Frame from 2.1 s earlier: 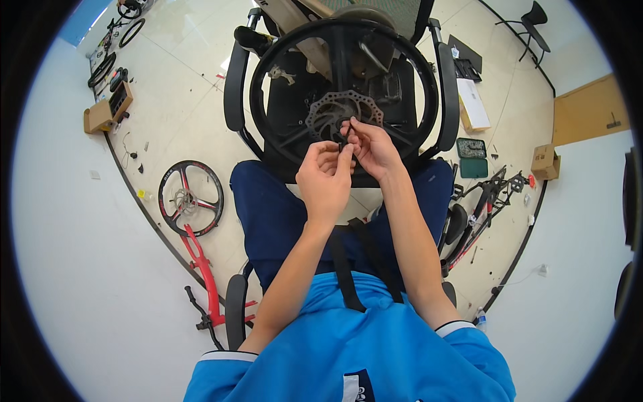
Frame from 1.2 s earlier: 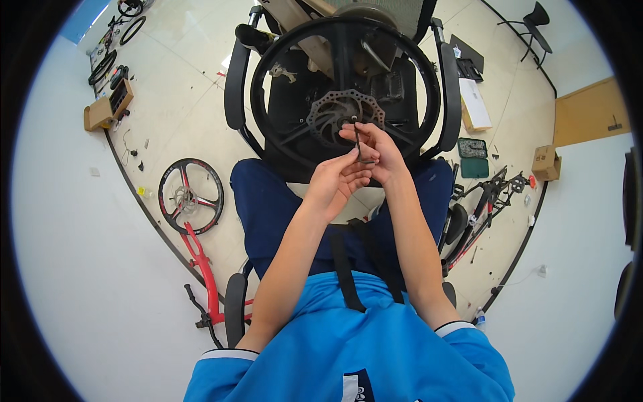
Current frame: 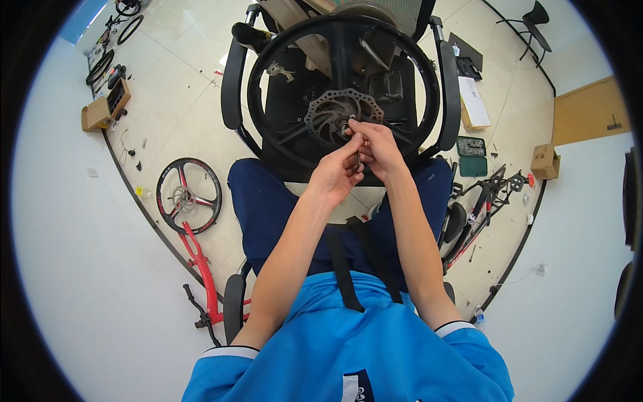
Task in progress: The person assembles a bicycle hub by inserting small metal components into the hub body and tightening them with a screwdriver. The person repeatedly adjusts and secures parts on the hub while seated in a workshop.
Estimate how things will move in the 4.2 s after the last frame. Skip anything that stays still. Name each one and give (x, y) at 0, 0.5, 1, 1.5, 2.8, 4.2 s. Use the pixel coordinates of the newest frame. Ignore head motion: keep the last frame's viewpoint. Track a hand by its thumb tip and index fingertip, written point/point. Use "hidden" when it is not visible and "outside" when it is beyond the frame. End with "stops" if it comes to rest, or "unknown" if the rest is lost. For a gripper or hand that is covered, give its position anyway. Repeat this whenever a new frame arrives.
L-shaped hex key: (358, 151) (357, 149) (355, 150) (357, 149) (376, 208) (359, 202)
left hand: (355, 138)/(362, 147) (352, 132)/(362, 137) (348, 137)/(359, 142) (355, 130)/(364, 140) (336, 159)/(328, 160) (352, 176)/(352, 173)
right hand: (354, 122)/(351, 133) (354, 118)/(351, 130) (354, 121)/(349, 132) (355, 120)/(351, 132) (380, 191)/(373, 198) (359, 188)/(352, 197)

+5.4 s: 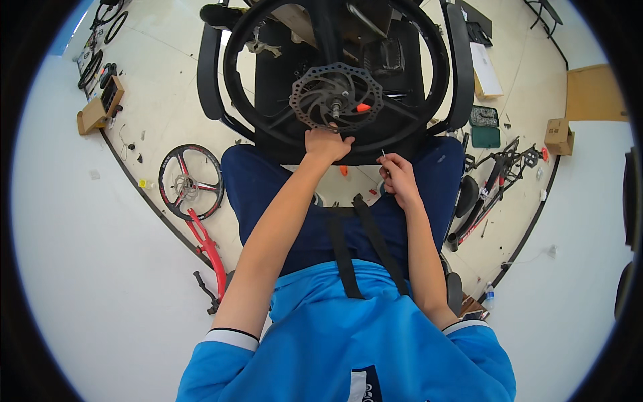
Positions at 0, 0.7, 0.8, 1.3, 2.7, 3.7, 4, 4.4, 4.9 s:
L-shaped hex key: (387, 173) (388, 166) (383, 168) (362, 179) (354, 182) (360, 188) stops
small rotor bolt: hidden hidden hidden (353, 162) hidden hidden hidden (350, 180) (353, 176)
left hand: (346, 139)/(332, 128) (332, 134)/(331, 128) (333, 136)/(333, 132) (348, 155)/(349, 149) (349, 166)/(351, 161) (349, 187)/(350, 181) (347, 187)/(349, 185) (345, 179)/(348, 174) (348, 178)/(351, 171)
right hand: (384, 159)/(379, 163) (387, 150)/(380, 155) (380, 156)/(373, 162) (359, 166)/(351, 171) (350, 177)/(352, 174) (351, 192)/(357, 191) (350, 190)/(355, 183) (353, 188)/(359, 183) (355, 184)/(362, 179)

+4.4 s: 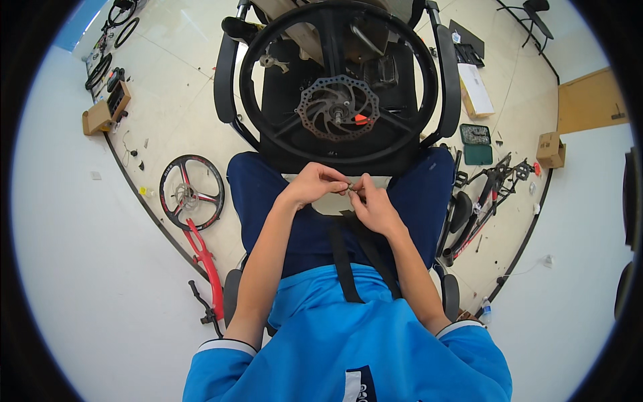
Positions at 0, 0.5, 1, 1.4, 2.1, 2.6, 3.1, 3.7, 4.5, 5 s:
L-shaped hex key: (357, 193) (361, 192) (365, 185) (371, 188) (365, 132) (363, 129) (355, 135) (355, 147) stops
small rotor bolt: (350, 187) (352, 182) (356, 176) (362, 180) (354, 120) (352, 115) stops
left hand: (345, 185)/(348, 182) (347, 184)/(351, 179) (338, 151)/(334, 150) (321, 126)/(323, 132) (328, 139)/(331, 143) (325, 128)/(331, 136) (322, 127)/(329, 135) (336, 140)/(346, 145) (349, 151)/(359, 161) (359, 146)/(363, 157)
right hand: (352, 194)/(357, 189) (354, 189)/(361, 185) (360, 182)/(365, 179) (364, 187)/(368, 184) (354, 122)/(356, 127) (353, 117)/(354, 123) (353, 114)/(349, 119) stops

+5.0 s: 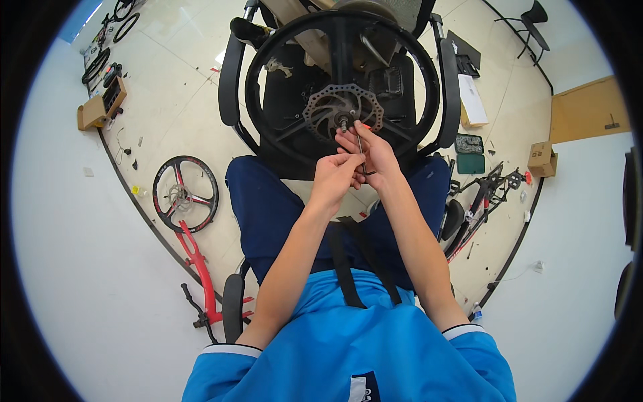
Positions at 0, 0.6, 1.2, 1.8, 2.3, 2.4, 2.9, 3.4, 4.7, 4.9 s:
L-shaped hex key: (362, 154) (362, 155) (364, 153) (370, 153) (368, 152) (369, 152) (374, 150) (361, 145) (366, 151) (367, 150)
left hand: (362, 154)/(365, 165) (363, 148)/(369, 153) (361, 145)/(372, 148) (343, 136)/(345, 147) (351, 120)/(353, 135) (350, 121)/(350, 136) (351, 121)/(352, 133) (352, 117)/(344, 140) (353, 119)/(353, 135) (353, 119)/(351, 138)
right hand: (360, 122)/(350, 130) (360, 125)/(351, 133) (360, 130)/(357, 140) (360, 131)/(358, 139) (362, 132)/(358, 143) (362, 132)/(358, 144) (364, 128)/(356, 141) (361, 129)/(349, 142) (364, 127)/(354, 138) (362, 126)/(357, 139)

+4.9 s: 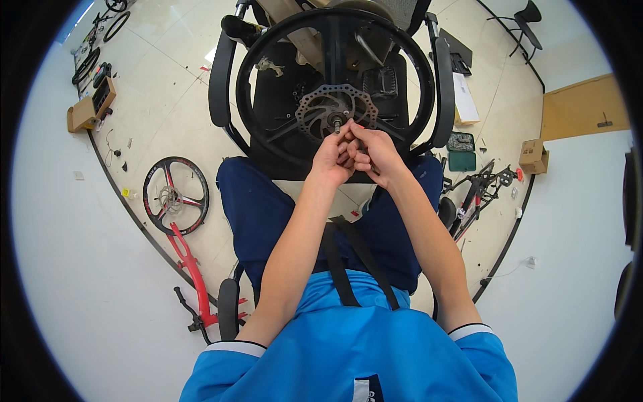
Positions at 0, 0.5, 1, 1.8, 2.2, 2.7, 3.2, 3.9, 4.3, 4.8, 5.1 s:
L-shaped hex key: (361, 151) (361, 152) (361, 148) (369, 134) (363, 126) (363, 131) (363, 130) (375, 142) (358, 148) (350, 149) (350, 153)
left hand: (346, 119)/(344, 138) (346, 117)/(341, 138) (344, 120)/(348, 132) (347, 124)/(348, 134) (345, 128)/(348, 132) (344, 125)/(347, 127) (344, 137)/(344, 126) (348, 143)/(345, 125) (346, 142)/(346, 125) (336, 138)/(345, 131) (343, 155)/(353, 164)
right hand: (355, 127)/(351, 140) (356, 128)/(355, 139) (357, 127)/(349, 141) (361, 131)/(359, 137) (354, 125)/(356, 124) (354, 127)/(355, 127) (353, 126)/(352, 128) (370, 137)/(371, 142) (355, 131)/(352, 142) (352, 125)/(343, 138) (355, 126)/(343, 136)

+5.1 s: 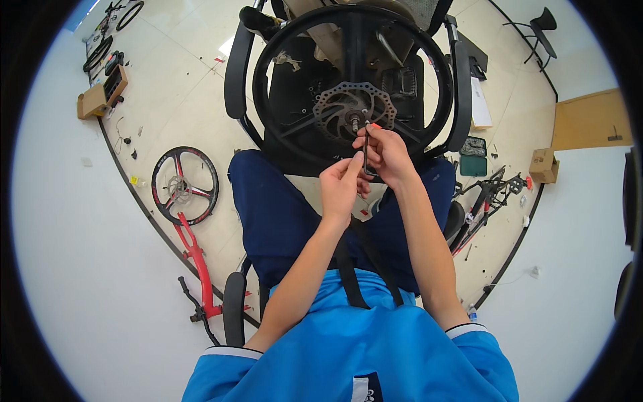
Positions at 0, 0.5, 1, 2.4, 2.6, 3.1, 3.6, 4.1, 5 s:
left hand: (359, 154)/(368, 164) (371, 150)/(374, 161) (363, 142)/(367, 146) (363, 145)/(368, 152) (364, 144)/(369, 153) (368, 144)/(371, 152) (363, 140)/(366, 145) stops

